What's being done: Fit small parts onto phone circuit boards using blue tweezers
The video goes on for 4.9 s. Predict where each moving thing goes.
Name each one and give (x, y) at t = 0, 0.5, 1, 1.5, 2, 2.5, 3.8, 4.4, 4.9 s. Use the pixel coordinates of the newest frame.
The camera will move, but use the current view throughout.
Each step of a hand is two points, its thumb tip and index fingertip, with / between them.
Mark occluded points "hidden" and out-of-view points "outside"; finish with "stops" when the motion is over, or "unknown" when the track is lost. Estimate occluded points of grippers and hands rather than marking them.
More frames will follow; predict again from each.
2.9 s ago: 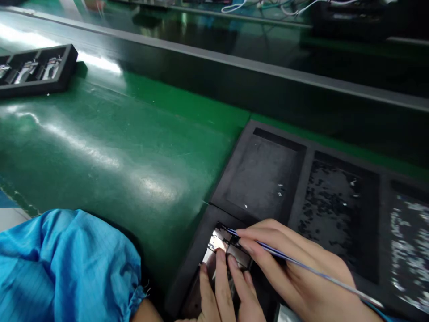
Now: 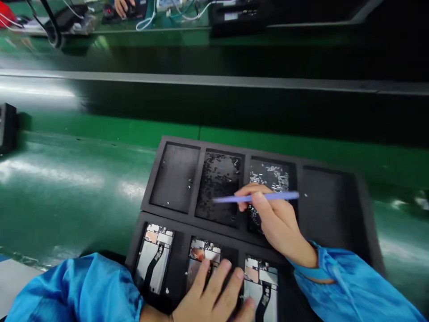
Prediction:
blue tweezers: (258, 198) (247, 202) (278, 233) (227, 239) (231, 244) (268, 209) (238, 206) (323, 271) (314, 274)
left hand: (242, 312)/(248, 296) (238, 296)/(246, 283) outside/(215, 319) (190, 258)/(194, 246) (190, 255)/(196, 240) (191, 256)/(199, 239) (191, 261)/(198, 249) (251, 291)/(254, 266) (250, 285)/(254, 262)
right hand: (253, 193)/(238, 202) (237, 204)/(229, 203) (248, 225)/(242, 228) (215, 237)/(214, 242) (215, 241)/(216, 246) (266, 199)/(248, 204) (232, 206)/(222, 215) (312, 274)/(297, 273) (307, 276)/(290, 271)

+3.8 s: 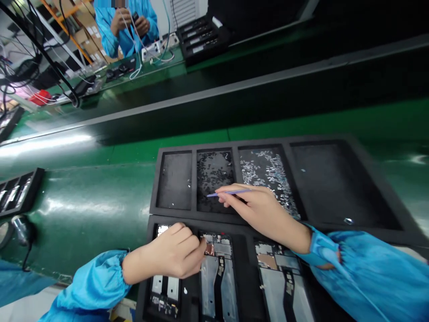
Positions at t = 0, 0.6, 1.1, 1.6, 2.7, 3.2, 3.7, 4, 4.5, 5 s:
blue tweezers: (230, 192) (321, 236) (315, 241) (317, 242) (346, 193) (239, 168) (242, 169) (241, 169) outside outside
left hand: (202, 255)/(205, 242) (262, 273)/(261, 249) (261, 269)/(263, 247) (263, 270)/(263, 248) (261, 272)/(262, 247) (258, 270)/(259, 245) (253, 268)/(258, 244) (251, 268)/(259, 244) (258, 270)/(263, 246) (360, 296)/(354, 259)
right hand: (223, 193)/(219, 204) (310, 240)/(300, 245) (305, 243)/(293, 245) (306, 244)/(294, 245) (313, 195)/(298, 202) (231, 170)/(230, 175) (234, 170)/(232, 175) (231, 171)/(231, 177) (384, 227)/(403, 249) outside

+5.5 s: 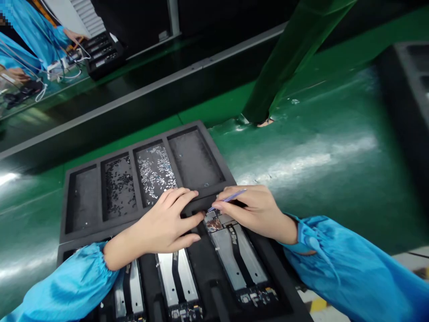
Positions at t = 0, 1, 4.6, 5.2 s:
blue tweezers: (227, 199) (224, 187) (294, 136) (214, 160)
left hand: (198, 237)/(201, 217) (193, 227)/(200, 215) (219, 232)/(228, 214) outside/(170, 281)
right hand: (213, 203)/(219, 210) (220, 177)/(218, 188) (226, 144)/(216, 154) (204, 163)/(200, 158)

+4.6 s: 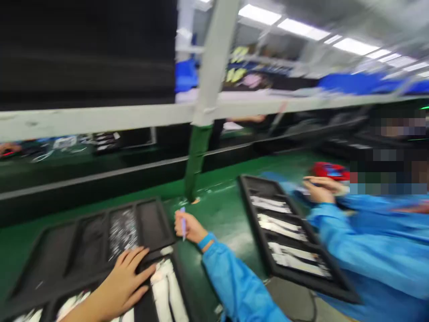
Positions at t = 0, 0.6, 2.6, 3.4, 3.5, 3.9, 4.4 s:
blue tweezers: (184, 224) (146, 236) outside (118, 271) (122, 263) (164, 266) (161, 291)
left hand: (142, 293)/(148, 275) outside outside outside outside outside outside
right hand: (154, 227)/(151, 233) (140, 238)/(140, 235) outside unknown

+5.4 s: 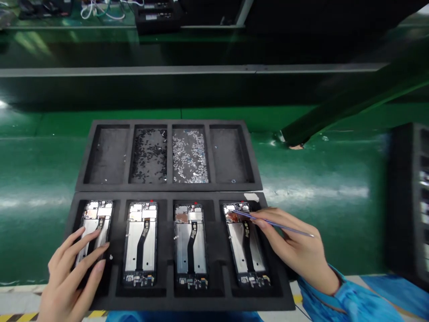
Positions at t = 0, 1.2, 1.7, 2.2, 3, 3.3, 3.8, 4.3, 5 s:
blue tweezers: (273, 224) hidden hidden hidden (205, 166) (205, 166) (202, 166) (161, 184) (162, 169)
black foam tray of four phones: (168, 246) (166, 244) (174, 251) (219, 248) (211, 233) stops
left hand: (94, 266)/(105, 249) (63, 264)/(59, 246) (67, 285)/(69, 261) (117, 274)/(117, 255) (151, 245)/(131, 261) (143, 245)/(125, 259) (130, 259)/(139, 233) (130, 252)/(136, 229) (130, 247)/(136, 231)

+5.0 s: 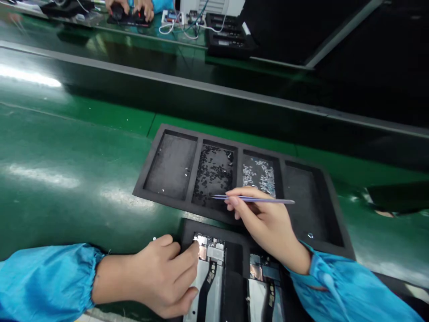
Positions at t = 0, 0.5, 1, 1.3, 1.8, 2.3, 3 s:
blue tweezers: (253, 199) (248, 193) (243, 189) (258, 187) (258, 250) (246, 254) (257, 234)
left hand: (193, 288)/(193, 264) (195, 286)/(193, 266) (195, 285)/(193, 266) (195, 286)/(196, 263) (187, 256)/(198, 239) (191, 257)/(199, 235) (192, 259)/(199, 235)
right hand: (234, 198)/(228, 198) (225, 192)/(220, 194) (225, 188)/(219, 188) (235, 189)/(231, 190) (227, 231)/(241, 245) (222, 235)/(233, 249) (235, 224)/(243, 233)

